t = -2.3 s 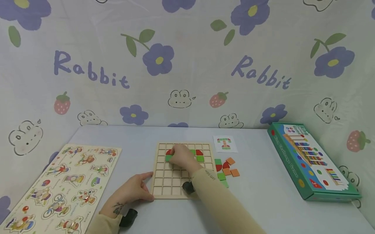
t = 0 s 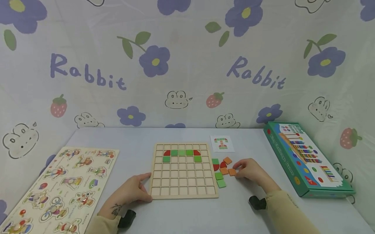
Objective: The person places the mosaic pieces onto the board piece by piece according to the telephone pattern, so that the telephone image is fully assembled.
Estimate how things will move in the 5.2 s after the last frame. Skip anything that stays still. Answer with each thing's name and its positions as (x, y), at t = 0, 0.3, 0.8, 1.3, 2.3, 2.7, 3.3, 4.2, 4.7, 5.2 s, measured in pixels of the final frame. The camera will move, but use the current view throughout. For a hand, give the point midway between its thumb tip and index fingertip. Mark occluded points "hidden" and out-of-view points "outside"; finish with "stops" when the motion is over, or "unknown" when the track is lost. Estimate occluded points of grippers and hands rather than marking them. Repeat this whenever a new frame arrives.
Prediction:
orange square tile: (232, 172) (231, 166) (203, 153) (185, 155) (182, 159) stops
orange square tile: (227, 161) (227, 161) (227, 161) (227, 161) (227, 161) (227, 161) (227, 161) (227, 161) (212, 151) (186, 165)
right hand: (233, 167) (231, 162) (207, 151) (190, 152) (188, 155) (194, 147) (227, 150) (229, 159) (215, 151) (191, 160)

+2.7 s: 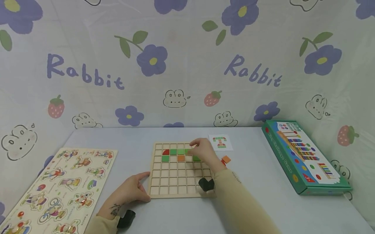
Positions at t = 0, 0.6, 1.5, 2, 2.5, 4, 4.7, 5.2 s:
orange square tile: (226, 159) (226, 159) (226, 160) (211, 150) (185, 164) (181, 165) stops
orange square tile: (223, 170) (223, 170) (223, 170) (223, 170) (223, 170) (223, 170) (223, 171) (216, 161)
right hand: (193, 146) (225, 149) (228, 158) (214, 150) (190, 159) (220, 158) (225, 166) (218, 160)

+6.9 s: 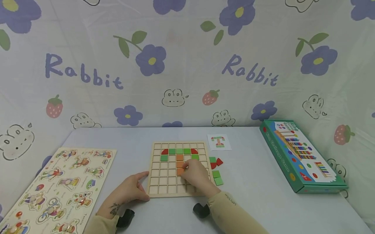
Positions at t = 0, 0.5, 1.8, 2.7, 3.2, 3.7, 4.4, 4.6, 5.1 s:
red quarter-circle tile: (219, 162) (219, 162) (221, 165) (226, 164) (226, 161) (200, 162) (188, 171) stops
right hand: (186, 167) (193, 160) (223, 162) (228, 162) (225, 161) (201, 161) (190, 168) (190, 168) (209, 157)

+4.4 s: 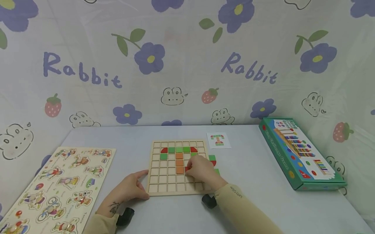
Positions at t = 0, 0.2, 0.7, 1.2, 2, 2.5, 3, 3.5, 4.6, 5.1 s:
red quarter-circle tile: (214, 163) (214, 163) (214, 163) (215, 162) (213, 153) (174, 165) (171, 171) stops
right hand: (190, 167) (190, 167) (208, 156) (218, 159) (214, 149) (179, 158) (175, 165) (175, 166) (214, 154) (213, 156)

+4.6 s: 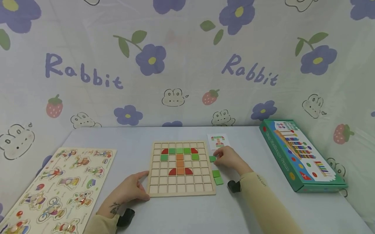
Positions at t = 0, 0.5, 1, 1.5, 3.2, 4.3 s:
green square tile: (213, 159) (212, 158) (195, 174) (191, 178) stops
green square tile: (219, 181) (219, 181) hidden hidden (218, 179) (181, 178)
right hand: (215, 155) (214, 157) (199, 170) (196, 173) (222, 174) (188, 173)

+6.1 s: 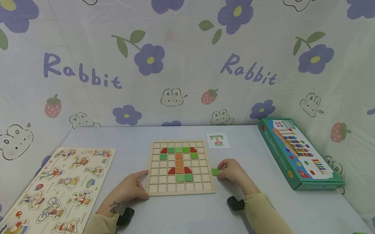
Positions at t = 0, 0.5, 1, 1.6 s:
green square tile: (216, 172) (204, 160) (178, 171) (172, 178)
right hand: (219, 168) (208, 159) (184, 167) (180, 174)

